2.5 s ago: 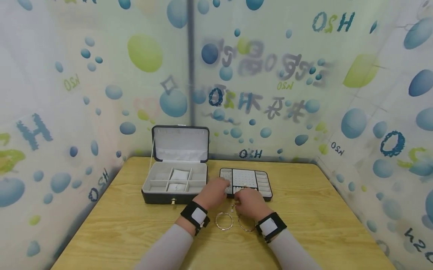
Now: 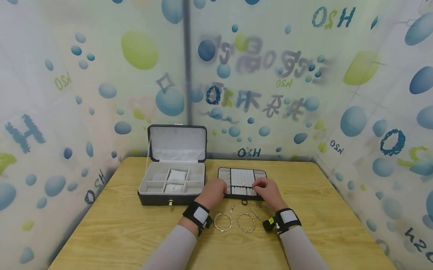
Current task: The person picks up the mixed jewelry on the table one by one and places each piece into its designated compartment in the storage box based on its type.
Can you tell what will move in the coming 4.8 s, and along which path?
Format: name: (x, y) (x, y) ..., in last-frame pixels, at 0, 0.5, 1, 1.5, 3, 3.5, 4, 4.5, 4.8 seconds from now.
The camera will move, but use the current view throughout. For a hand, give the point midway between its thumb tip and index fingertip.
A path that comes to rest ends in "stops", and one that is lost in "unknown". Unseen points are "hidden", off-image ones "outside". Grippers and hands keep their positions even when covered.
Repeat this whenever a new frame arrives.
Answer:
small silver earring: (253, 187) (256, 178) (256, 180) (254, 180) (255, 176) (254, 180) (253, 185) stops
right hand: (250, 187) (253, 180) (253, 182) (251, 182) (251, 177) (232, 196) (229, 204) (229, 207) (231, 208)

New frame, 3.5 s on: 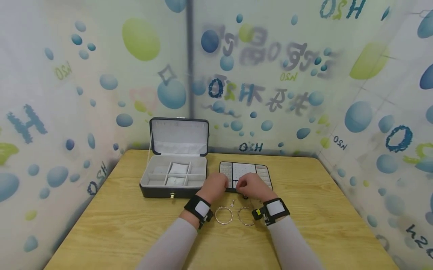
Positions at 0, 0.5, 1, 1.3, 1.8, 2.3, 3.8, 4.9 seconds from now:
small silver earring: (233, 203) (233, 203) (233, 204) (233, 205) (233, 205) (233, 205) (248, 180) (249, 173)
right hand: (233, 191) (230, 199) (231, 201) (232, 202) (233, 202) (233, 203) (246, 180) (245, 173)

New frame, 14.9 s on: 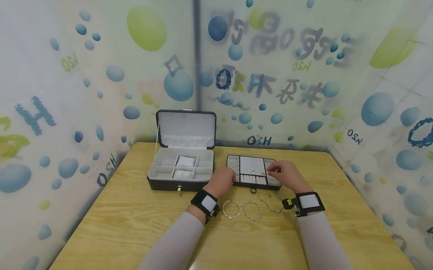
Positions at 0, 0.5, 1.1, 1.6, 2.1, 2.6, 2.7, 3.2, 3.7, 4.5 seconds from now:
black ring: (253, 191) (253, 191) (253, 191) (253, 191) (253, 191) (251, 193) (250, 193) (252, 186) (260, 175) (257, 177)
right hand: (265, 173) (273, 178) (273, 184) (258, 190) (250, 193) (248, 195) (247, 195) (249, 188) (255, 176) (254, 179)

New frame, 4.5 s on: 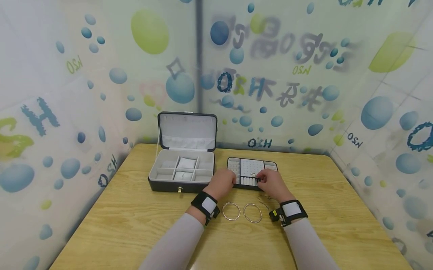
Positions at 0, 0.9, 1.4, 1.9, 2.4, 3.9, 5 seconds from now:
right hand: (254, 181) (252, 182) (252, 182) (251, 183) (252, 183) (253, 183) (267, 189)

